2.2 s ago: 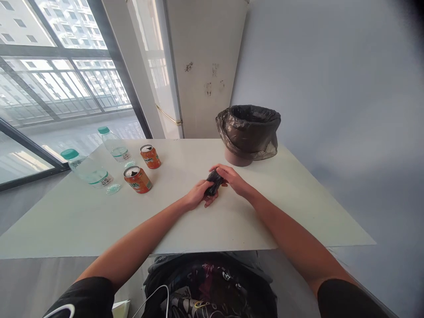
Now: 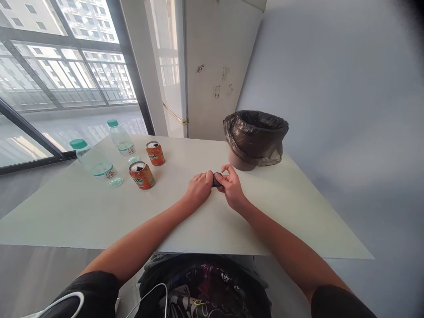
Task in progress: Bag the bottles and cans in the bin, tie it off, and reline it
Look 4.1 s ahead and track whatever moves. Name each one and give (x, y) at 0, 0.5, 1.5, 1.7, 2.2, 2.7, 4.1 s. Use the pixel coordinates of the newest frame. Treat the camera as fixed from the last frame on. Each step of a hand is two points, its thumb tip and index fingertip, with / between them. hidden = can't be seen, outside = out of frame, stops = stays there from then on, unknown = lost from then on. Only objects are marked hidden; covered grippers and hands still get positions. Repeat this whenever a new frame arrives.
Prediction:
folded black plastic bag: (217, 179) (213, 175) (218, 177) (217, 177) (215, 174) (214, 172) (285, 202)
right hand: (216, 173)/(224, 174) (214, 174)/(214, 180) (216, 170)/(224, 182) (218, 170)/(224, 181) (225, 166)/(226, 180) (218, 173)/(216, 174) (282, 217)/(276, 196)

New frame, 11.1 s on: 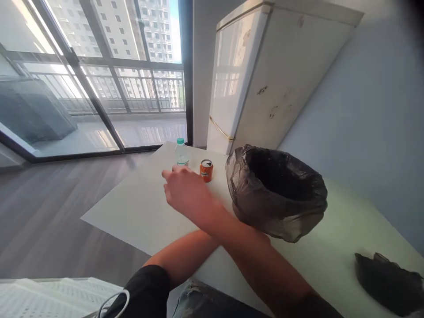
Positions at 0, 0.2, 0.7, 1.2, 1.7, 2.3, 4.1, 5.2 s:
translucent black bin liner: (276, 192) (276, 192) (276, 192) (276, 192) (276, 192) (281, 193) (274, 170) (303, 162)
clear bottle with teal cap: (182, 155) (180, 143) (184, 149) (318, 175) (295, 186) (295, 186) hidden hidden
right hand: (172, 187)/(168, 186) (178, 142)/(174, 135) (196, 147)/(190, 127) (349, 168)/(344, 159) (336, 180)/(308, 177) (332, 198)/(303, 169) (334, 183)/(323, 167) outside/(385, 135)

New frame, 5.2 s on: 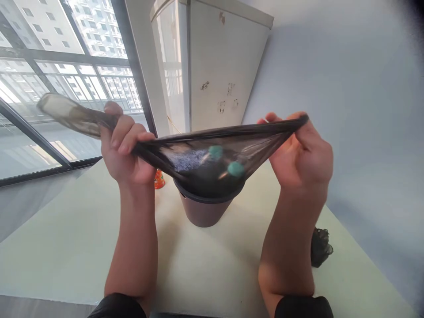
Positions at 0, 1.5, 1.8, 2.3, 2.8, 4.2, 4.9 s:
translucent black bin liner: (207, 161) (219, 162) (220, 164) (220, 168) (217, 165) (205, 165) (212, 166)
left hand: (107, 112)/(126, 110) (225, 147)/(223, 148) (229, 149)/(224, 145) (223, 152)/(232, 149) (216, 151)/(220, 159) (181, 143)/(184, 142) (205, 154)/(209, 154)
right hand: (294, 121)/(272, 124) (216, 162)/(216, 157) (230, 128)/(230, 142) (230, 132)/(230, 140) (231, 141)/(232, 130) (234, 154)/(252, 169) (221, 163)/(219, 149)

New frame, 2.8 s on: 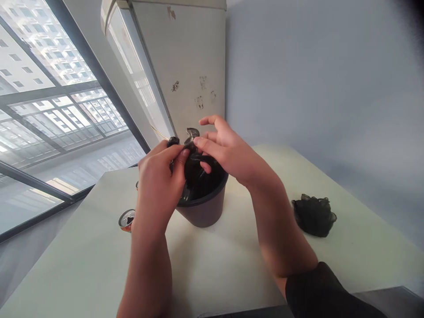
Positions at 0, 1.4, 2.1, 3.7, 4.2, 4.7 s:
folded black plastic bag: (314, 215) (314, 215) (314, 215) (314, 215) (314, 215) (309, 250)
translucent black bin liner: (195, 166) (185, 169) (191, 168) hidden (279, 188) (280, 193)
left hand: (186, 153)/(193, 160) (151, 154)/(154, 152) (175, 159)/(180, 158) (240, 265)/(232, 251) (241, 265)/(233, 252) (256, 264)/(250, 265)
right hand: (194, 140)/(197, 127) (207, 151)/(227, 161) (188, 166)/(184, 151) unknown

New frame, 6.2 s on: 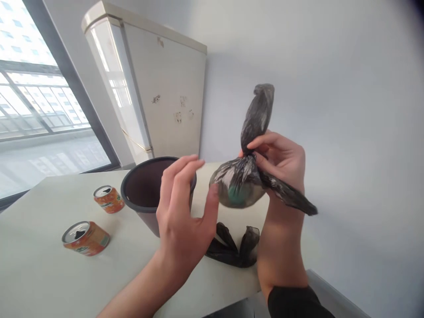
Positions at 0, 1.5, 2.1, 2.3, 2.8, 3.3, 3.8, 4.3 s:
translucent black bin liner: (242, 178) (191, 215) (201, 218) (206, 207) (200, 199) (213, 213) (205, 217) (215, 225)
left hand: (213, 189)/(214, 171) (159, 183)/(159, 187) (159, 180)/(160, 178) (166, 194)/(164, 198) (138, 171)/(143, 176) (200, 201)/(203, 201) (173, 177)/(172, 195) (194, 198)/(193, 199)
right hand: (248, 151)/(249, 151) (228, 190)/(223, 192) (232, 190)/(233, 191) (251, 148)/(253, 166) (245, 160)/(241, 171) (243, 154)/(241, 172) (241, 156)/(240, 174) (243, 160)/(241, 177)

